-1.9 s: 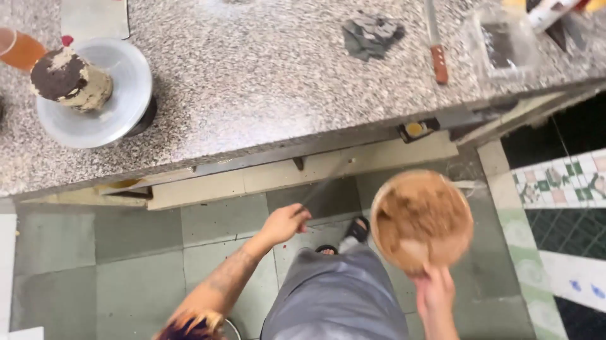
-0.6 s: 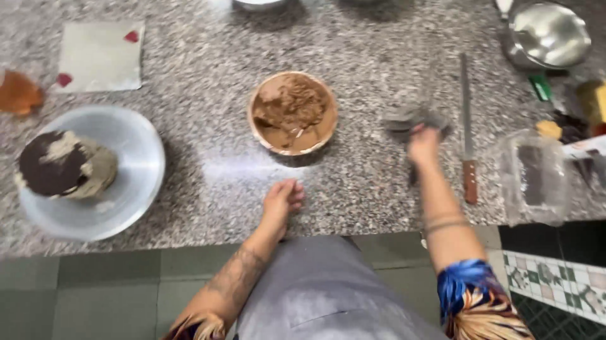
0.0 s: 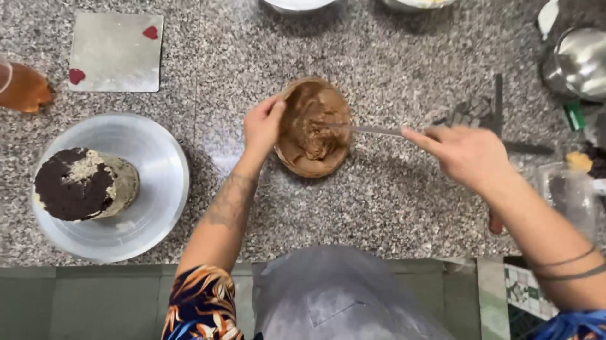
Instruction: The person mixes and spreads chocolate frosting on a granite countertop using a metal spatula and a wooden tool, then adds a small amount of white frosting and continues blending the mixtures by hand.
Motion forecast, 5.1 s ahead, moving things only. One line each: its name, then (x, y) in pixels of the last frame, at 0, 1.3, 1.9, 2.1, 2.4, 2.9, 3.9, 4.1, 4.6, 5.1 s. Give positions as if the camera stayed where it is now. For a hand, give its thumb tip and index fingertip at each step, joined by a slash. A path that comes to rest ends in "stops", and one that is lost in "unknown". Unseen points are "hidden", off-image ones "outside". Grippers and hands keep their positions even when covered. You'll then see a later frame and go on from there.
metal bowl of chocolate frosting: (313, 127) (272, 129) (289, 140) (291, 128) (275, 88) (245, 94) (255, 96) stops
metal spatula with black handle: (421, 135) (413, 198) (388, 177) (351, 175) (335, 199) (389, 194) (360, 216) (381, 232) (310, 245) (363, 223)
left hand: (280, 106)/(281, 99) (225, 121)/(227, 114) (264, 121)/(264, 110) (253, 118)/(252, 104) (218, 88)/(210, 74) (209, 112)/(201, 103) (213, 200)/(205, 194) (217, 202)/(208, 192) (225, 207)/(217, 194) (225, 207)/(216, 194)
right hand: (443, 148)/(403, 128) (419, 234)/(421, 211) (407, 205)/(384, 171) (376, 195)/(350, 174) (354, 210)/(342, 190) (407, 216)/(401, 194) (371, 239)/(352, 219) (388, 251)/(381, 229) (310, 260)/(317, 235) (368, 249)/(366, 227)

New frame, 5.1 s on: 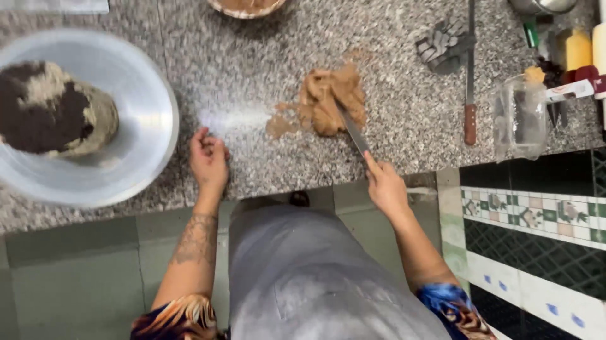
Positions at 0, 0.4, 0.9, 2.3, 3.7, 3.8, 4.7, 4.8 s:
metal spatula with black handle: (363, 148) (360, 146) (393, 111) (360, 148) (354, 164) (375, 148) (341, 154) (364, 155)
left hand: (220, 148)/(208, 136) (218, 157)/(208, 147) (198, 212)/(189, 216) (75, 216)/(91, 232) (95, 209)/(96, 230) (90, 213)/(92, 235) (98, 203)/(95, 227) (94, 209)/(91, 228)
right hand: (369, 172)/(366, 152) (360, 146)/(362, 127) (405, 116)/(396, 99) (354, 161)/(359, 142) (360, 175)/(359, 157) (377, 159)/(378, 155) (350, 177)/(346, 161) (366, 171)/(369, 161)

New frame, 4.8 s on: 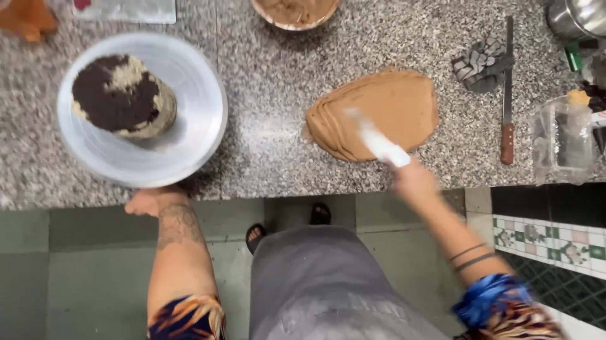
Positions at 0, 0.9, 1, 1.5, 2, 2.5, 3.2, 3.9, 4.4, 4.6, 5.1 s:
metal spatula with black handle: (393, 154) (424, 154) (410, 163) (335, 185) (367, 168) (447, 144) (380, 162) (392, 145) (385, 165) (387, 148) (403, 158)
left hand: (140, 180)/(134, 197) (137, 201)/(138, 208) (142, 193)/(140, 202) (142, 174)/(137, 200) (134, 181)/(140, 200) (138, 189)/(138, 198) (143, 179)/(138, 200) (134, 187)/(133, 204) (141, 175)/(137, 197) (142, 178)/(138, 198) (135, 185)/(134, 197)
right hand: (394, 170)/(397, 161) (418, 173)/(418, 154) (413, 175)/(419, 154) (335, 195)/(344, 175) (370, 191)/(372, 171) (447, 155)/(456, 134) (385, 179)/(383, 156) (385, 158)/(392, 150) (379, 175)/(396, 177) (393, 162)/(393, 158) (401, 185)/(397, 167)

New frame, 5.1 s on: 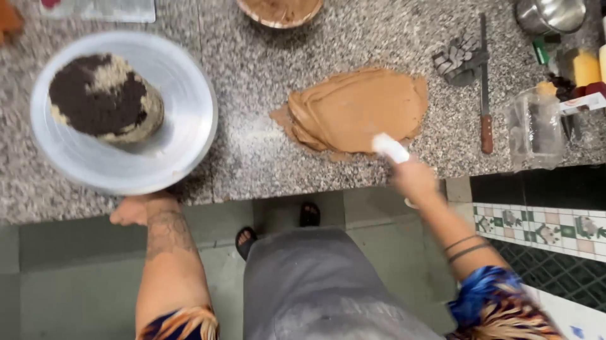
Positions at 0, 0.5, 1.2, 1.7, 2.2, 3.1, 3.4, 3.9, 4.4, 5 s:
metal spatula with black handle: (393, 151) (402, 145) (449, 160) (314, 187) (375, 179) (389, 148) (374, 162) (329, 174) (387, 158) (372, 162)
left hand: (122, 191)/(121, 204) (128, 190)/(125, 211) (121, 204)/(119, 217) (116, 187)/(125, 207) (123, 203)/(123, 213) (118, 206)/(119, 213) (108, 201)/(118, 199) (91, 208)/(119, 219) (94, 205)/(120, 211) (92, 204)/(119, 213)
right hand: (393, 178)/(388, 160) (400, 160)/(400, 152) (445, 170)/(455, 155) (316, 199)/(319, 176) (383, 188)/(386, 168) (401, 165)/(389, 145) (387, 185)/(377, 164) (332, 188)/(336, 165) (398, 187)/(395, 166) (371, 178)/(377, 167)

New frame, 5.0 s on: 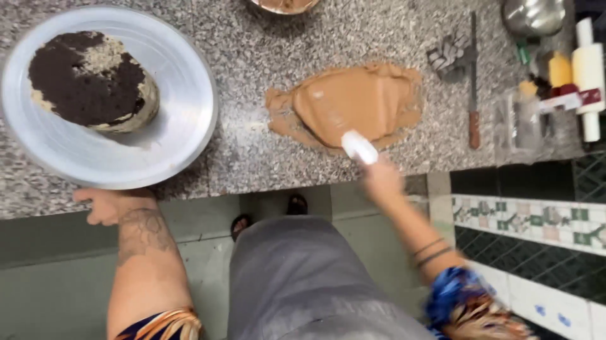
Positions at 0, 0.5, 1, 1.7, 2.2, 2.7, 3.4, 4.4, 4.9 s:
metal spatula with black handle: (363, 151) (386, 144) (388, 155) (309, 185) (355, 35) (336, 75) (312, 152) (346, 153) (402, 134)
left hand: (66, 195)/(97, 204) (73, 202)/(101, 215) (70, 188)/(100, 199) (66, 200)/(99, 207) (68, 199)/(100, 208) (90, 198)/(106, 205) (71, 189)/(100, 207) (75, 201)/(105, 211) (65, 200)/(93, 209)
right hand: (362, 167)/(367, 156) (383, 153)/(384, 142) (391, 177)/(394, 160) (311, 202)/(318, 178) (369, 78)/(366, 44) (345, 98)/(353, 80) (319, 165)/(317, 141) (351, 180)/(348, 163) (400, 159)/(399, 153)

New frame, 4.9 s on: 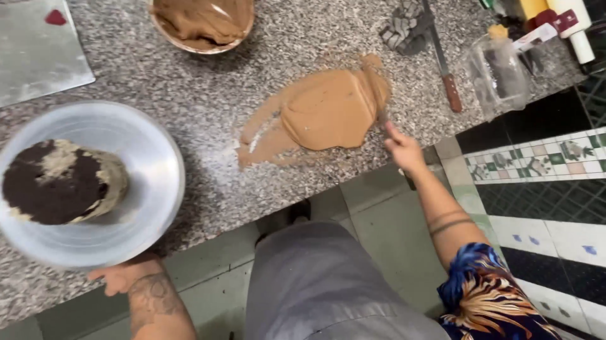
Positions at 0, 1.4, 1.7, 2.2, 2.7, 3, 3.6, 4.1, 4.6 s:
metal spatula with black handle: (383, 117) (388, 190) (301, 198) (251, 66) (241, 58) (290, 133) outside outside (372, 142)
left hand: (84, 272)/(113, 272) (96, 253)/(111, 265) (83, 259)/(114, 260) (81, 270)/(115, 270) (87, 272)/(117, 270) (89, 265)/(116, 265) (96, 276)/(125, 276) (91, 270)/(120, 267) (89, 270)/(117, 269)
right hand: (389, 143)/(386, 136) (386, 206)/(397, 185) (311, 206)/(311, 181) (272, 102)/(259, 75) (255, 79)/(249, 73) (302, 143)/(296, 136) outside outside (384, 175)/(382, 155)

